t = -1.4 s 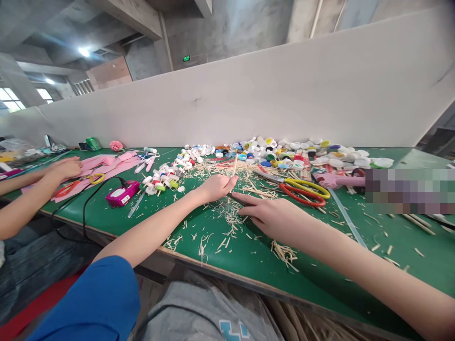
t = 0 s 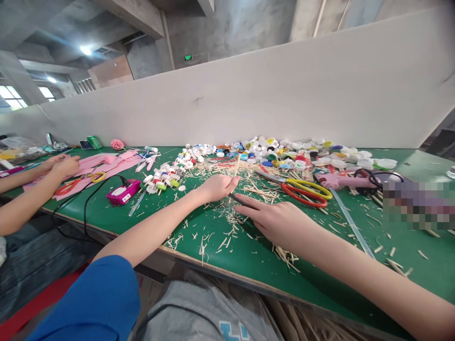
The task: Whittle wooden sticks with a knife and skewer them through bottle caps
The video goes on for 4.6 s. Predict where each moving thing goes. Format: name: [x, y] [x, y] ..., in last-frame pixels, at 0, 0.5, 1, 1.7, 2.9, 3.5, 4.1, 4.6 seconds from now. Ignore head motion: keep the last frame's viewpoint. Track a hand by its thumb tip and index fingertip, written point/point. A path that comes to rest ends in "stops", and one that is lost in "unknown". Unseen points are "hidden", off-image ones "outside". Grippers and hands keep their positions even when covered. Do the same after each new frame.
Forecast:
red utility knife: [240, 201] [241, 201] [240, 205] [240, 204] [239, 201] [242, 200] [258, 211] [251, 203]
right hand: [263, 217]/[238, 210] [264, 218]/[255, 223] [259, 220]/[261, 231] [260, 217]/[255, 225] [269, 217]/[249, 215] [267, 216]/[258, 222] [271, 216]/[263, 226] [271, 214]/[255, 221]

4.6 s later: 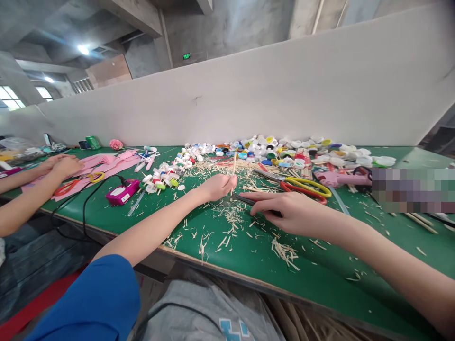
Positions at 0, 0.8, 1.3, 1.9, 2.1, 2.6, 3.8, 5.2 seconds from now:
right hand: [271, 213]/[255, 220] [269, 210]/[253, 216] [267, 212]/[248, 214] [262, 213]/[252, 220] [263, 214]/[247, 215] [263, 211]/[243, 214] [261, 208]/[239, 197] [258, 208]/[237, 197]

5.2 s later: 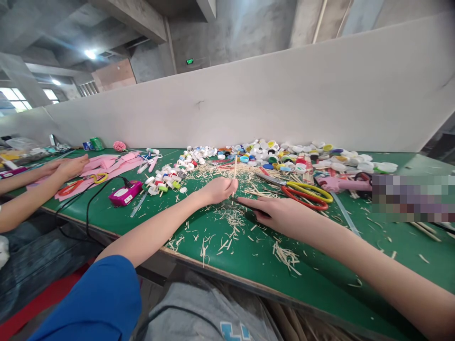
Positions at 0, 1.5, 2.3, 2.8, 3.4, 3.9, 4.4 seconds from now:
red utility knife: [252, 208] [253, 209] [251, 209] [257, 211] stops

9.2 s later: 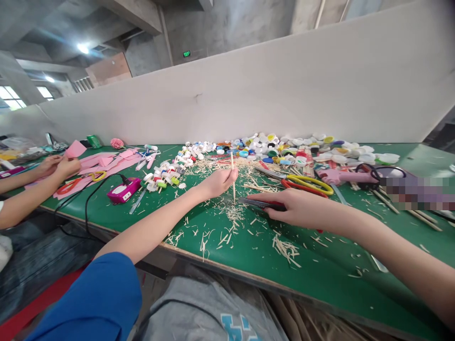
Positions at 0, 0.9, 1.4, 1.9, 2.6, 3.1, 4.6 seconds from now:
wooden stick: [233, 176] [234, 174] [235, 174] [235, 179] [239, 176] [242, 174] [262, 161]
red utility knife: [263, 205] [260, 205] [258, 205] [261, 203] [266, 200] [266, 196] [266, 196]
left hand: [239, 170]/[231, 183] [241, 171]/[233, 185] [241, 171]/[233, 185] [240, 171]/[232, 185] [245, 170]/[238, 185] [248, 167]/[243, 185] unknown

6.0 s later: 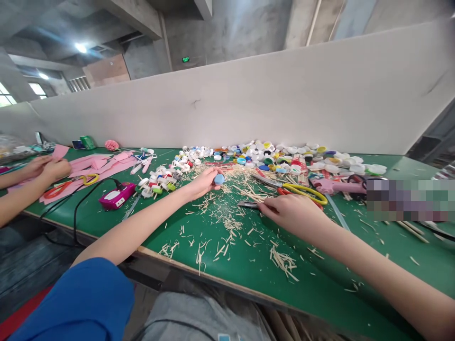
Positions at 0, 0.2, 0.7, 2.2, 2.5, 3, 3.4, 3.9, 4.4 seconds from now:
light blue bottle cap: [219, 179] [221, 184] [227, 198] [238, 201] [240, 207] [244, 218] stops
left hand: [218, 170]/[221, 174] [222, 172]/[225, 177] [236, 187]/[234, 194] [242, 213]/[244, 202] [245, 219]/[246, 207] [248, 218]/[245, 210] [250, 212]/[251, 208] [254, 208]/[252, 209] [250, 211]/[249, 212]
right hand: [260, 203]/[273, 216] [260, 204]/[272, 217] [280, 193]/[280, 197] [277, 192]/[277, 198] [268, 190]/[270, 193] [266, 198]/[261, 204] [260, 200]/[254, 207] [252, 171]/[251, 186] [219, 163]/[226, 182]

